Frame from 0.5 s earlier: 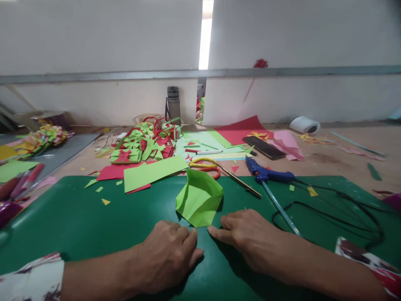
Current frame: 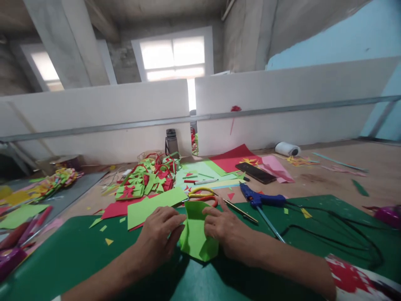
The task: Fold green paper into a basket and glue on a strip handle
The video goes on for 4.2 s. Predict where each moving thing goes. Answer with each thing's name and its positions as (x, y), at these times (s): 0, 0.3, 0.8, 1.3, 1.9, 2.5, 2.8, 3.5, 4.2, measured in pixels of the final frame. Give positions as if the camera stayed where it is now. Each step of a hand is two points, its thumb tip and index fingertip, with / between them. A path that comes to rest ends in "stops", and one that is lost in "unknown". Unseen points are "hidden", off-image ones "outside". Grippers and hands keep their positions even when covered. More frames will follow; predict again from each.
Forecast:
folded green paper basket: (198, 232) (200, 238) (206, 248) (203, 235) (203, 244) (198, 240) (205, 240) (219, 253) (207, 248)
left hand: (181, 222)/(188, 218) (187, 209)/(202, 197) (210, 224)/(211, 230) (194, 211)/(196, 219) (199, 220)/(200, 221) (192, 215)/(187, 219) (196, 221)/(193, 225) (207, 229)/(206, 231) (208, 220)/(207, 233)
right hand: (219, 238)/(209, 238) (213, 218)/(206, 226) (212, 219)/(208, 231) (209, 212)/(203, 187) (209, 217)/(199, 196) (215, 210)/(204, 192) (216, 211)/(207, 203) (214, 218)/(205, 211) (216, 209)/(215, 218)

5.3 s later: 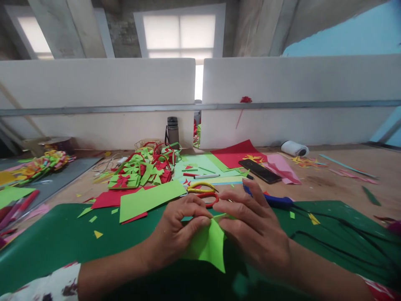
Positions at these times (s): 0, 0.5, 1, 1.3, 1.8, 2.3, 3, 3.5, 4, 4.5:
folded green paper basket: (211, 242) (216, 238) (211, 217) (212, 229) (214, 225) (215, 226) (215, 228) (215, 228) (213, 232) (213, 241)
left hand: (210, 216)/(216, 223) (207, 218)/(209, 225) (199, 212)/(205, 216) (202, 215)/(206, 220) (203, 220)/(209, 223) (211, 226)/(217, 212) (210, 230)/(220, 211) (211, 231)/(220, 214) (204, 213)/(226, 194) (206, 221)/(207, 223)
right hand: (229, 222)/(220, 231) (223, 223)/(212, 218) (222, 202)/(222, 217) (212, 210)/(220, 227) (214, 219)/(225, 229) (211, 221)/(217, 226) (214, 231)/(210, 232) (215, 232)/(212, 233) (212, 231)/(223, 234) (214, 219)/(223, 231)

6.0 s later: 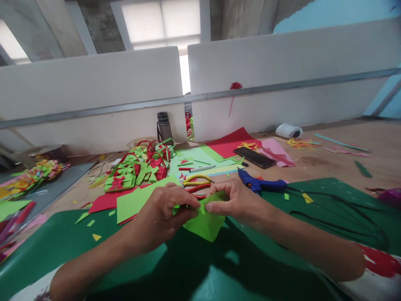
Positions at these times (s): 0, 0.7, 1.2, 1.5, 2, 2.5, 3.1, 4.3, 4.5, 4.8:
folded green paper basket: (204, 218) (204, 218) (205, 219) (204, 220) (204, 224) (205, 224) (205, 221) (207, 226) stops
left hand: (198, 209)/(201, 213) (199, 212)/(202, 221) (196, 212)/(206, 224) (198, 213)/(201, 221) (196, 212)/(195, 220) (202, 217)/(205, 222) (200, 219)/(201, 228) (202, 221)/(200, 224) stops
right hand: (205, 209)/(205, 208) (207, 212)/(208, 212) (206, 210)/(206, 210) (205, 211)/(206, 213) (207, 214)/(206, 213) (206, 213)/(207, 213) (204, 214)/(198, 200) (205, 223)/(195, 202) (206, 225)/(194, 202) (206, 227)/(192, 201)

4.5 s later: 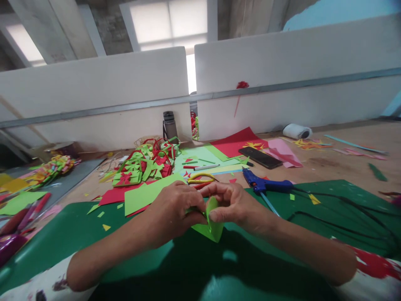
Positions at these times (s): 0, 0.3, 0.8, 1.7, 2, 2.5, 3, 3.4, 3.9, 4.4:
folded green paper basket: (211, 221) (210, 220) (210, 218) (210, 216) (205, 218) (199, 226) (200, 230) (201, 229) (202, 230) (203, 233)
left hand: (208, 217)/(205, 219) (207, 217)/(205, 219) (212, 218)/(207, 216) (213, 216)/(205, 220) (209, 207)/(207, 214) (198, 196)/(199, 201) (198, 200)/(198, 207) (200, 201)/(202, 208) (205, 203)/(202, 205) (206, 203)/(204, 210)
right hand: (210, 220)/(198, 198) (210, 222)/(197, 197) (207, 220)/(195, 191) (207, 224)/(193, 182) (204, 209)/(197, 176) (207, 199)/(207, 203) (207, 201)/(205, 205) (209, 202)/(212, 206) (211, 201)/(215, 207) (208, 202)/(211, 209)

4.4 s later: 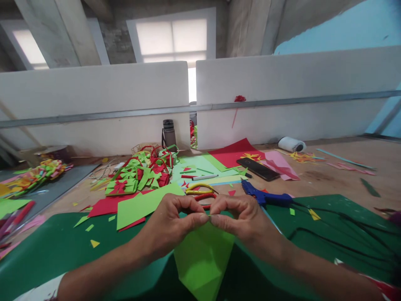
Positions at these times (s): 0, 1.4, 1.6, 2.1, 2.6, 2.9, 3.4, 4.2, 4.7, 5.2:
folded green paper basket: (204, 253) (197, 248) (197, 236) (201, 232) (199, 241) (194, 228) (188, 209) (170, 215) (169, 210) (172, 210)
blue hot glue gun: (258, 196) (258, 196) (258, 196) (258, 196) (258, 196) (255, 189) (255, 190) (233, 205) (227, 217) (226, 219)
left hand: (208, 218)/(205, 226) (201, 218)/(202, 230) (199, 212)/(200, 220) (198, 209)/(194, 206) (202, 215)/(204, 224) (193, 205)/(193, 214) (188, 197)/(189, 203) (169, 223)/(173, 223) (174, 228)/(175, 228) (174, 231)/(176, 229)
right hand: (210, 218)/(212, 225) (210, 219)/(206, 226) (214, 212)/(209, 218) (218, 206)/(215, 215) (216, 214)/(211, 220) (248, 193)/(246, 195) (270, 192)/(260, 190) (239, 230)/(231, 226) (236, 243)/(226, 237) (232, 241)/(236, 254)

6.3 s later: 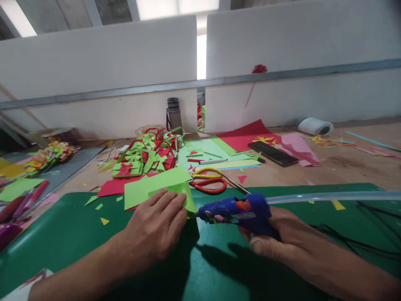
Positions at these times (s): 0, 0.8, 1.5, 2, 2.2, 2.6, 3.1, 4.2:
folded green paper basket: (182, 195) (180, 195) (180, 196) (182, 199) (186, 201) (187, 219) (195, 225) (199, 240)
blue hot glue gun: (241, 212) (240, 214) (241, 213) (260, 175) (261, 169) (250, 187) (252, 204) (252, 204)
left hand: (184, 216)/(186, 216) (182, 213)/(185, 213) (180, 211)/(183, 213) (181, 203)/(182, 210) (187, 199)/(184, 206) (189, 198)/(184, 207) (192, 205)/(188, 218) (199, 210)/(195, 224)
right hand: (246, 237)/(238, 232) (243, 243)/(235, 231) (243, 237)/(239, 232) (255, 187)/(250, 177) (266, 179)/(257, 158) (262, 196)/(253, 176) (225, 203)/(215, 192) (206, 211)/(205, 215)

